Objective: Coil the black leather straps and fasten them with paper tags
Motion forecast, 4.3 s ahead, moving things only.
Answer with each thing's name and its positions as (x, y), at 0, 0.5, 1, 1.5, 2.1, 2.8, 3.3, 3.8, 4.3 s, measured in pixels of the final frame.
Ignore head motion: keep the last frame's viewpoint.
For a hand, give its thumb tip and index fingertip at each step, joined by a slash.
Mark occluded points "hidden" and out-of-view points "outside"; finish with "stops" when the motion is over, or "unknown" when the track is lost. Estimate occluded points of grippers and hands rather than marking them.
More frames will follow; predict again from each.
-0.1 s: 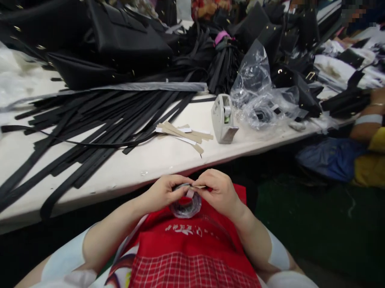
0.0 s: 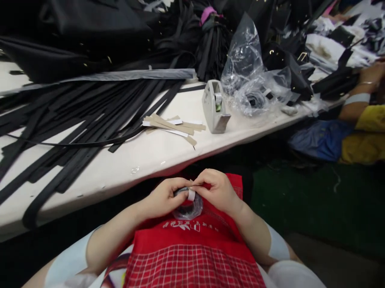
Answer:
coiled black strap in plastic sleeve: (188, 205) (192, 210) (192, 205) (194, 203) (191, 192) (195, 175) (198, 177) (198, 179) (194, 171)
white and tan paper tag: (192, 193) (199, 189) (198, 186) (199, 192) (195, 191) (191, 177) (192, 179) (194, 180) (192, 172)
piece of clear tape: hidden hidden hidden hidden hidden hidden hidden (220, 104) (224, 129)
left hand: (189, 192)/(197, 190) (197, 199)/(193, 206) (198, 193)/(194, 198) (201, 200)/(199, 188) (199, 201)/(201, 193) (191, 175)/(199, 166) (193, 176)/(201, 169) (194, 178)/(202, 171) (193, 169)/(199, 163)
right hand: (192, 186)/(193, 188) (202, 178)/(199, 191) (199, 186)/(194, 191) (197, 196)/(197, 193) (203, 191)/(193, 190) (229, 107)/(224, 113) (223, 103)/(222, 112) (219, 103)/(220, 108) (225, 125)/(226, 131)

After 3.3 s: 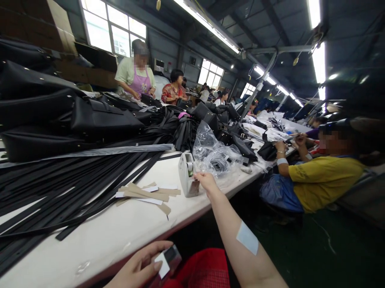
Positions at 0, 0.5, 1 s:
coiled black strap in plastic sleeve: (169, 261) (170, 263) (166, 252)
white and tan paper tag: (162, 265) (164, 267) (163, 253)
piece of clear tape: hidden (191, 173) (197, 194)
left hand: (163, 259)/(174, 247) (164, 262)/(175, 250) (164, 248)/(173, 238)
right hand: (194, 172)/(194, 178) (191, 172)/(193, 176) (197, 190)/(199, 195)

